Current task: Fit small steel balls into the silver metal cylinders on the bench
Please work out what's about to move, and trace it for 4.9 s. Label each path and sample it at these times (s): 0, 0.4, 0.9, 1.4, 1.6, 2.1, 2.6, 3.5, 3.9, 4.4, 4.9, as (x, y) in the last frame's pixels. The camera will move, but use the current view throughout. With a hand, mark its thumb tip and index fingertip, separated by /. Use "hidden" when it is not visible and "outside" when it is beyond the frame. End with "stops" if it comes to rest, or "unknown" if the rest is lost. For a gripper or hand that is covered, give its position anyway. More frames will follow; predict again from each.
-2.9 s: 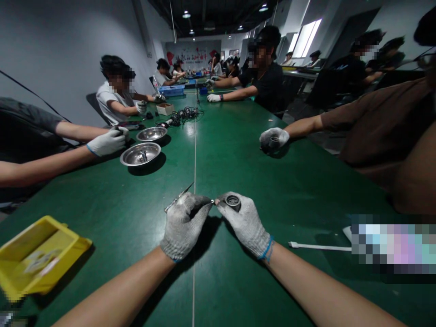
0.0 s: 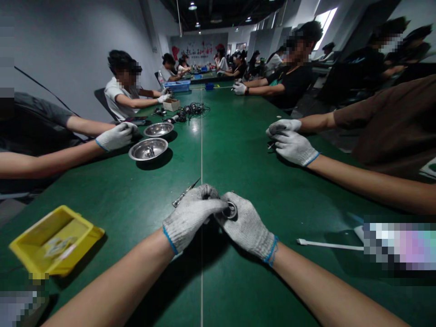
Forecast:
silver metal cylinder with stem: (230, 211) (231, 211) (231, 211) (238, 202) (237, 204) (234, 206) (225, 199) (227, 201) stops
left hand: (226, 207)/(217, 206) (231, 210)/(219, 208) (230, 209)/(218, 208) (225, 212)/(221, 211) (229, 213)/(229, 213) (231, 212)/(240, 215) (220, 208)/(219, 213) (224, 208)/(223, 216) (222, 209)/(217, 216) (223, 209)/(223, 217) (221, 208)/(219, 216)
right hand: (217, 212)/(221, 215) (218, 214)/(224, 216) (218, 214)/(224, 215) (219, 198)/(221, 197) (218, 201)/(217, 197) (214, 204)/(213, 200) (220, 205)/(223, 189) (225, 203)/(221, 198) stops

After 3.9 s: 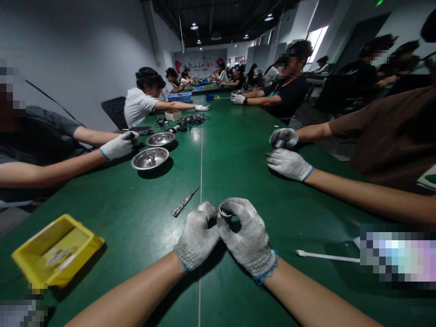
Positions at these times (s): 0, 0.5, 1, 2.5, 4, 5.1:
left hand: (221, 217)/(216, 225) (222, 218)/(222, 226) (220, 217)/(218, 224) (223, 219)/(229, 226) (223, 220)/(229, 224) (219, 212)/(219, 218)
right hand: (222, 214)/(220, 210) (222, 214)/(220, 209) (221, 214)/(220, 206) (225, 214)/(221, 209) (226, 216)/(222, 209) (221, 218)/(227, 199)

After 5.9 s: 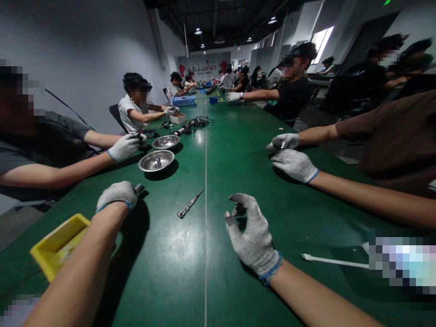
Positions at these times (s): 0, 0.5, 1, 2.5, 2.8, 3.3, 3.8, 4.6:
right hand: (230, 213)/(231, 198) (231, 213)/(231, 200) (232, 212)/(231, 200) (232, 209)/(232, 200) (236, 217)/(234, 206) (280, 187)/(266, 182) (235, 223)/(233, 217) (246, 203)/(246, 201)

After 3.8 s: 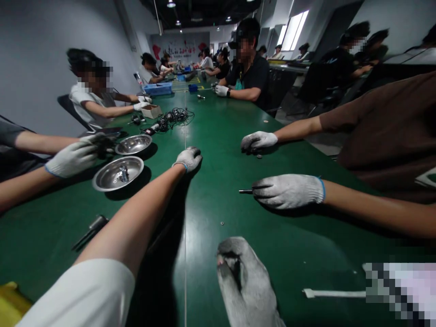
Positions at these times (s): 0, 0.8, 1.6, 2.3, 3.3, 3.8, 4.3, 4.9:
left hand: (200, 157)/(201, 154) (228, 218)/(231, 200) (223, 209)/(218, 209) (209, 180)/(213, 186) (210, 200)/(213, 194) (220, 201)/(218, 197) (213, 172)/(214, 177) (243, 173)/(242, 171)
right hand: (222, 257)/(219, 249) (234, 229)/(233, 224) (252, 228)/(239, 227) (249, 227)/(238, 226) (248, 226)/(236, 228) (247, 226)/(235, 228) (246, 226)/(234, 228) (253, 227)/(241, 223)

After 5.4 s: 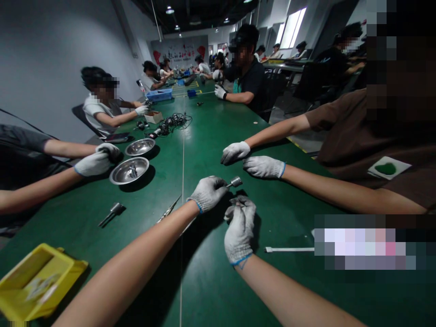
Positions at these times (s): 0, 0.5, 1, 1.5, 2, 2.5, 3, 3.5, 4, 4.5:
silver metal cylinder with stem: (235, 183) (227, 206) (226, 205) (219, 209) (213, 215) (210, 217) (210, 215) (211, 218) (212, 217) (227, 206)
left hand: (227, 189)/(227, 190) (197, 197)/(203, 193) (202, 192)/(205, 192) (203, 199)/(206, 200) (211, 215)/(213, 218) (208, 218)/(213, 223) (209, 215)/(208, 218) (218, 218)/(216, 213) (215, 218)/(212, 213) (201, 196)/(202, 195)
right hand: (238, 204)/(236, 200) (220, 204)/(225, 199) (218, 203)/(224, 198) (213, 209)/(217, 200) (206, 220)/(208, 205) (207, 222)/(204, 207) (210, 220)/(203, 206) (205, 220)/(204, 206) (205, 220)/(205, 205) (218, 205)/(222, 201)

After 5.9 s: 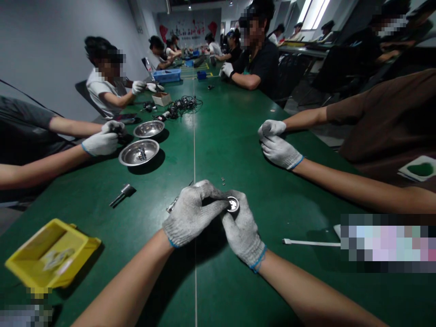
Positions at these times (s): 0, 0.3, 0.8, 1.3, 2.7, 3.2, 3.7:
left hand: (225, 201)/(228, 203) (223, 201)/(227, 203) (226, 205)/(231, 209) (226, 205)/(230, 214) (220, 188)/(222, 186) (220, 187)/(223, 189) (223, 201)/(228, 203)
right hand: (222, 211)/(223, 196) (222, 210)/(223, 198) (219, 210)/(219, 198) (219, 212)/(221, 198) (227, 202)/(230, 194) (227, 198)/(229, 195) (226, 211)/(224, 203)

